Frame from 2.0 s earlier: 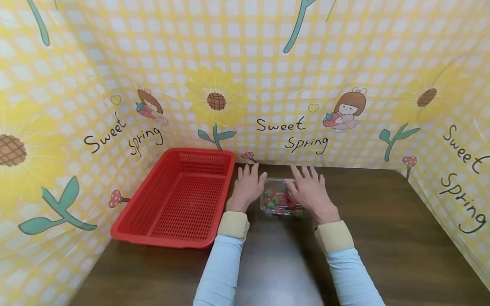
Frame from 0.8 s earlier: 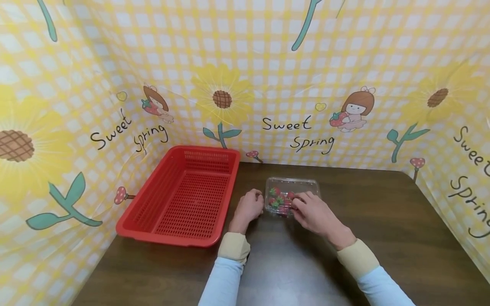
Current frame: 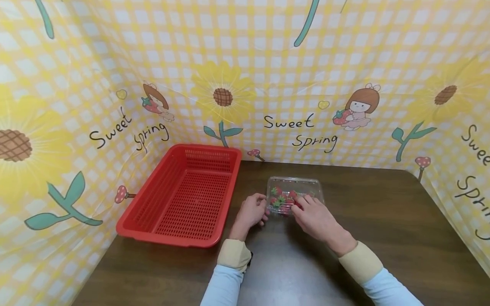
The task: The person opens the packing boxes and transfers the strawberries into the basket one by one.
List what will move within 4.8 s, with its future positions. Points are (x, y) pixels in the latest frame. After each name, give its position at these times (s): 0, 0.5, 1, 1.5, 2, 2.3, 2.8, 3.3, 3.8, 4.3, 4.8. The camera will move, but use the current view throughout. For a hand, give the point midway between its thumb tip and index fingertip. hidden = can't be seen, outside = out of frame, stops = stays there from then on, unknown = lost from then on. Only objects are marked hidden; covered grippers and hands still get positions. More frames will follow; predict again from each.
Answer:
left hand: (259, 200) (259, 208) (260, 210) (260, 209) (259, 210) (260, 210) (259, 214) (256, 217) (180, 196) (119, 202) (126, 200)
right hand: (286, 212) (287, 210) (284, 208) (281, 208) (282, 206) (284, 199) (284, 177) (287, 151) (288, 154) (277, 180) (281, 198)

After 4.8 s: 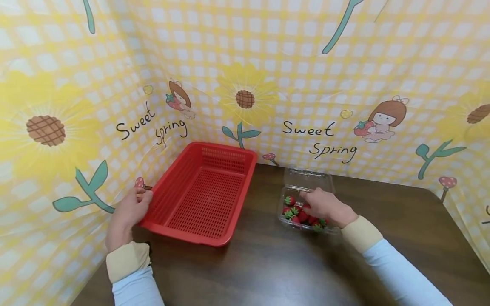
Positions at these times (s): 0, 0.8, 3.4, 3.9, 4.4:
red strawberry: (305, 207) (304, 206) (189, 181) (191, 191) (197, 192)
left hand: (144, 192) (153, 197) (154, 196) unknown
right hand: (294, 204) (295, 207) (182, 181) (186, 190) (183, 164)

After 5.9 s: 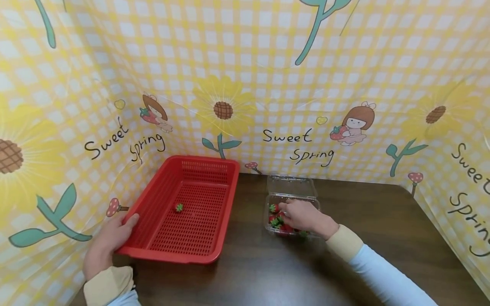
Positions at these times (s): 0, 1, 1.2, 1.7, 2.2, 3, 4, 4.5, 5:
red strawberry: (281, 218) (282, 215) (284, 203) (261, 180) (224, 162) (183, 176) (188, 206) stops
right hand: (273, 215) (273, 212) (273, 205) (249, 184) (213, 168) (175, 183) (174, 189) (190, 156) (231, 158)

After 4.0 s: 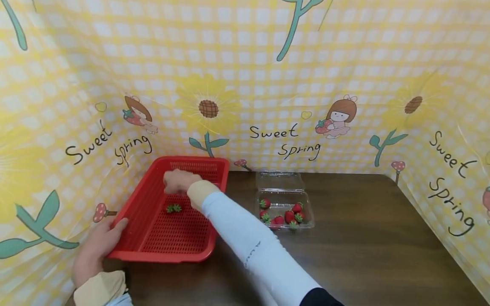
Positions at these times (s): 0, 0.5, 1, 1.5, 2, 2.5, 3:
right hand: (162, 190) (176, 156) (218, 156) (255, 180) (260, 202) (256, 217) (257, 215)

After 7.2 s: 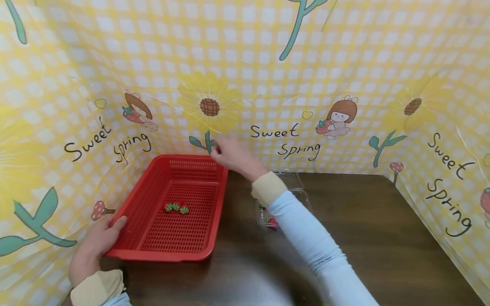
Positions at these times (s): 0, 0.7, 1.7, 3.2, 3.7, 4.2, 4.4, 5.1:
red strawberry: (263, 205) (263, 205) (263, 201) (245, 167) (210, 177) (195, 194) (193, 200) (192, 204)
right hand: (210, 154) (258, 190) (256, 203) (235, 171) (203, 177) (187, 195) (184, 200) (185, 199)

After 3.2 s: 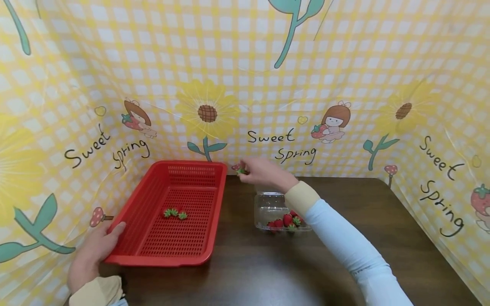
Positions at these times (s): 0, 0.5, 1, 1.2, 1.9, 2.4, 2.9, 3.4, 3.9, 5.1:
red strawberry: (242, 171) (208, 181) (193, 198) (191, 204) (190, 208) (195, 211) stops
red strawberry: (278, 224) (278, 224) (278, 224) (278, 224) (278, 224) (278, 224) (278, 224) (278, 224) (278, 224) (266, 196)
right hand: (233, 175) (201, 182) (185, 199) (183, 205) (183, 204) (198, 171) (236, 177) (259, 201) (268, 217) (255, 194)

